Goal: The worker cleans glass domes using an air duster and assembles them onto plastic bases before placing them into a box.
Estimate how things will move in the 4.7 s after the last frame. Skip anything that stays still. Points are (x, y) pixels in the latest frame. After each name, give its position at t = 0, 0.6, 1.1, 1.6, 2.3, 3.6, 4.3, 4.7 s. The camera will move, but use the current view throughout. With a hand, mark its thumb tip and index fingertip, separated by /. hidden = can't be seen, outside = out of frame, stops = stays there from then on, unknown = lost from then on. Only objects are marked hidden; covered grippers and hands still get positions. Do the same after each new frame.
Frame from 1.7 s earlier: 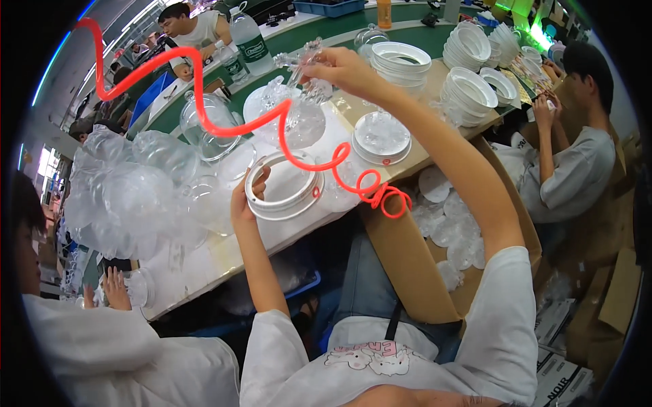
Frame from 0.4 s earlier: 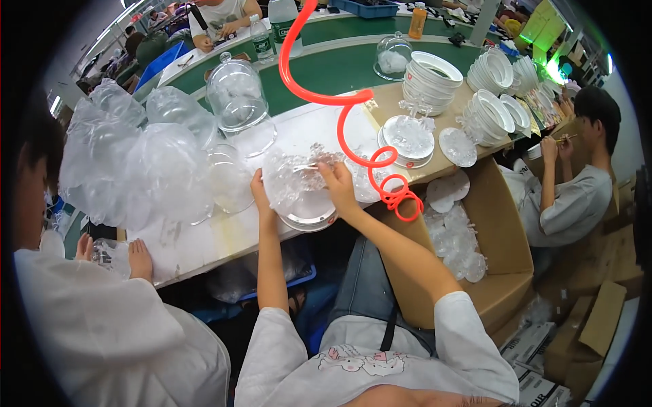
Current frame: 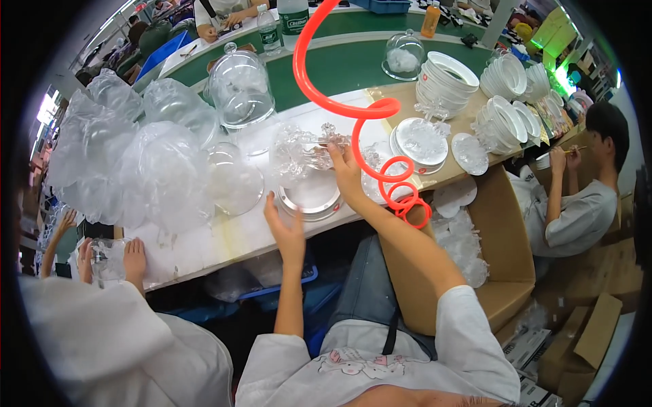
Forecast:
white plastic ring base: (310, 193) (311, 199) (312, 201) (313, 199) (291, 189) stops
clear cross ornament on disc: (304, 153) (306, 178) (308, 185) (307, 184) (283, 178) stops
white plastic ring base: (508, 119) (508, 119) (508, 119) (508, 119) (508, 119) (424, 134) (340, 107) (339, 119)
clear cross ornament on disc: (383, 168) (383, 168) (383, 168) (383, 168) (383, 168) (383, 168) (383, 168) (367, 177)
left hand: (301, 205)/(272, 194) (314, 226)/(266, 182) (312, 228)/(276, 186) (309, 226)/(279, 184) (286, 233)/(265, 216) (360, 156)/(353, 139) (359, 153)/(335, 114) (353, 156)/(340, 126)
right hand: (329, 146)/(327, 143) (307, 152)/(311, 144) (304, 159)/(308, 151) (302, 158)/(303, 150) (423, 317)/(419, 310) (479, 165)/(474, 155) (379, 188)/(374, 149) (384, 180)/(388, 178)

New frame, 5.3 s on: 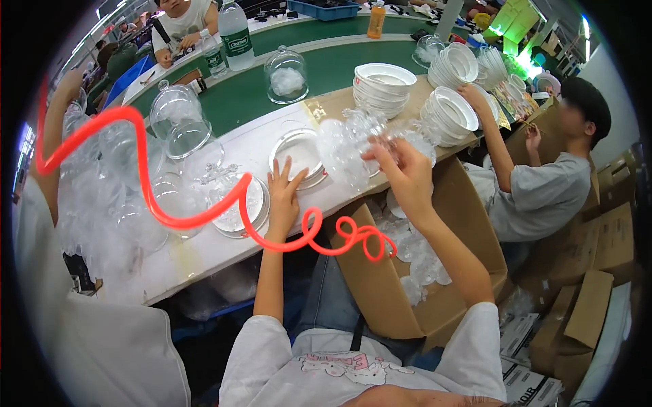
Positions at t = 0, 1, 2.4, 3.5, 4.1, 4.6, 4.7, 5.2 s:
white plastic ring base: (301, 159) (302, 160) (301, 183) (293, 194) (282, 197) (281, 196) (281, 196) (289, 196)
clear cross ornament on disc: (351, 151) (300, 144) (300, 160) (288, 179) (278, 183) (278, 182) (278, 182) (287, 186)
left hand: (290, 192)/(307, 169) (263, 132)/(290, 129) (316, 206)/(263, 182) (308, 213)/(262, 193) (299, 218)/(252, 196) stops
right hand: (377, 150)/(372, 147) (300, 122)/(297, 104) (309, 134)/(313, 127) (291, 153)/(293, 146) (279, 153)/(280, 148) stops

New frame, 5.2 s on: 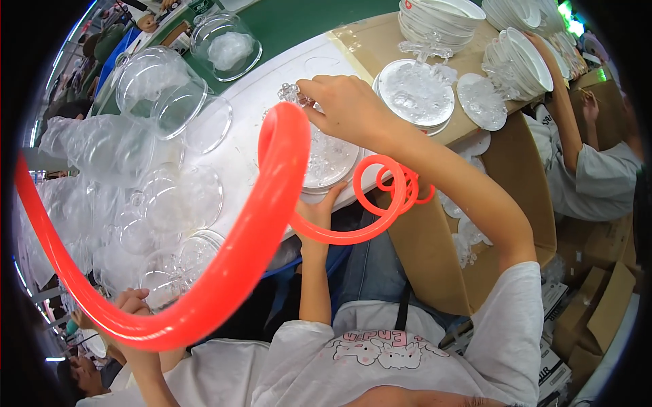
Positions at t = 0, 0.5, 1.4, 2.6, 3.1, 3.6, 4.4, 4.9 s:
white plastic ring base: (326, 163) (329, 163) (331, 161) (258, 169) stops
clear cross ornament on disc: (322, 151) (326, 153) (329, 154) (247, 159) (244, 163) stops
white plastic ring base: (528, 60) (528, 60) (528, 60) (528, 60) (528, 60) (546, 37) (341, 145) (339, 137)
left hand: (345, 182)/(278, 164) (343, 184)/(278, 166) (339, 180)/(286, 161) (272, 207)/(226, 204) (356, 216)/(345, 199) (305, 211)/(292, 193) (366, 200)/(352, 165) (361, 169)/(349, 143)
right hand: (310, 105)/(310, 96) (301, 109)/(305, 99) (310, 115)/(311, 107) (473, 131)/(467, 120) (513, 167)/(513, 164) (557, 60)/(555, 56) (374, 108)/(358, 109) (376, 181)/(373, 171)

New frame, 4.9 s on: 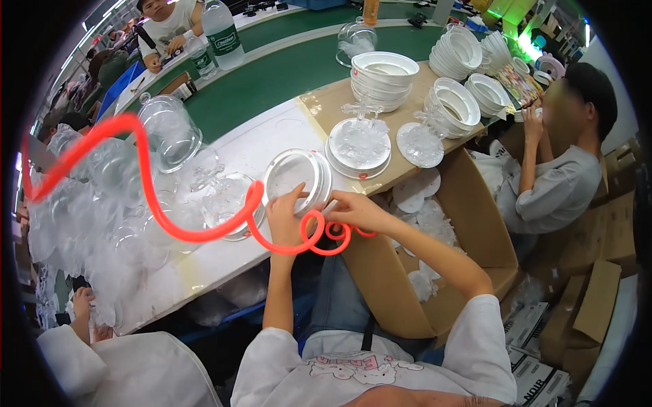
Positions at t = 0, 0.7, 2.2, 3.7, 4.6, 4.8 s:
clear cross ornament on disc: (421, 140) (421, 139) (293, 174) stops
left hand: (315, 207)/(306, 186) (309, 204)/(307, 191) (314, 217)/(260, 184) (315, 217)/(264, 182) stops
right hand: (327, 216)/(326, 210) (429, 122)/(430, 110) (285, 151)/(286, 137) (283, 152)/(279, 137) stops

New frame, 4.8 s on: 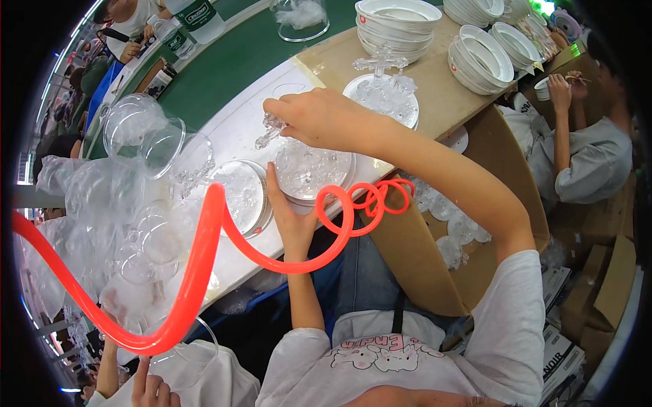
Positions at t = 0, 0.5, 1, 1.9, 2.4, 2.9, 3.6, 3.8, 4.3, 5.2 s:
white plastic ring base: (313, 170) (313, 170) (313, 170) (313, 169) (316, 163) (283, 156) (302, 155) stops
clear cross ornament on disc: (303, 157) (304, 156) (304, 156) (302, 158) (278, 136) stops
blue air duster gun with red hose: hidden hidden hidden hidden hidden hidden (423, 234) (423, 252) (434, 259) (458, 263)
left hand: (333, 199)/(270, 165) (332, 198)/(272, 166) (327, 198)/(272, 165) (333, 197)/(270, 167) (334, 196)/(276, 165) (300, 185)/(239, 167) (403, 283)/(406, 287) (436, 345)/(426, 350) (474, 305)/(461, 330) (433, 157)/(413, 150)
right hand: (289, 131)/(279, 113) (288, 131)/(281, 114) (287, 131)/(281, 112) (288, 132)/(286, 114) (352, 157)/(351, 145) (422, 209)/(425, 193) (438, 207)/(427, 215) (406, 231)/(407, 233) (425, 268)/(428, 263) (445, 279)/(455, 259)

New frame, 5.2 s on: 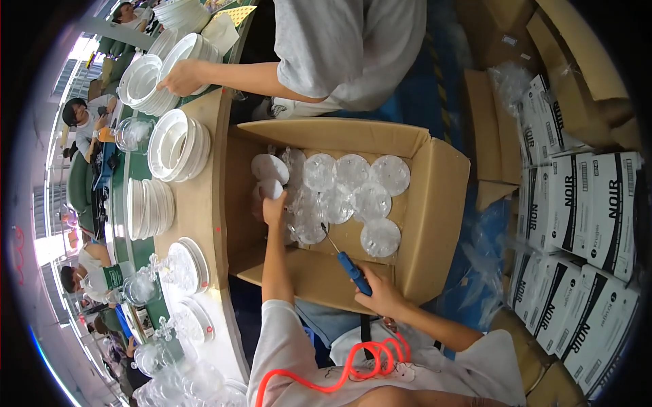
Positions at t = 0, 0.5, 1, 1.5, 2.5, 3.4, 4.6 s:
blue air duster gun with red hose: (354, 272) (351, 284) (349, 281) (355, 265) (343, 267) (348, 273) (384, 264)
clear cross ornament on disc: (269, 191) (276, 202) (278, 205) (274, 207) (275, 208) hidden (277, 201)
left hand: (283, 192)/(272, 201) (256, 207)/(271, 187) (256, 212)/(269, 193) (250, 217)/(265, 195) (253, 217)/(266, 197) unknown
right hand: (356, 293)/(353, 266) (345, 302)/(335, 289) (351, 298)/(352, 281) (357, 283)/(357, 272) (353, 284)/(353, 272) (357, 287)/(359, 272) (382, 284)/(378, 276)

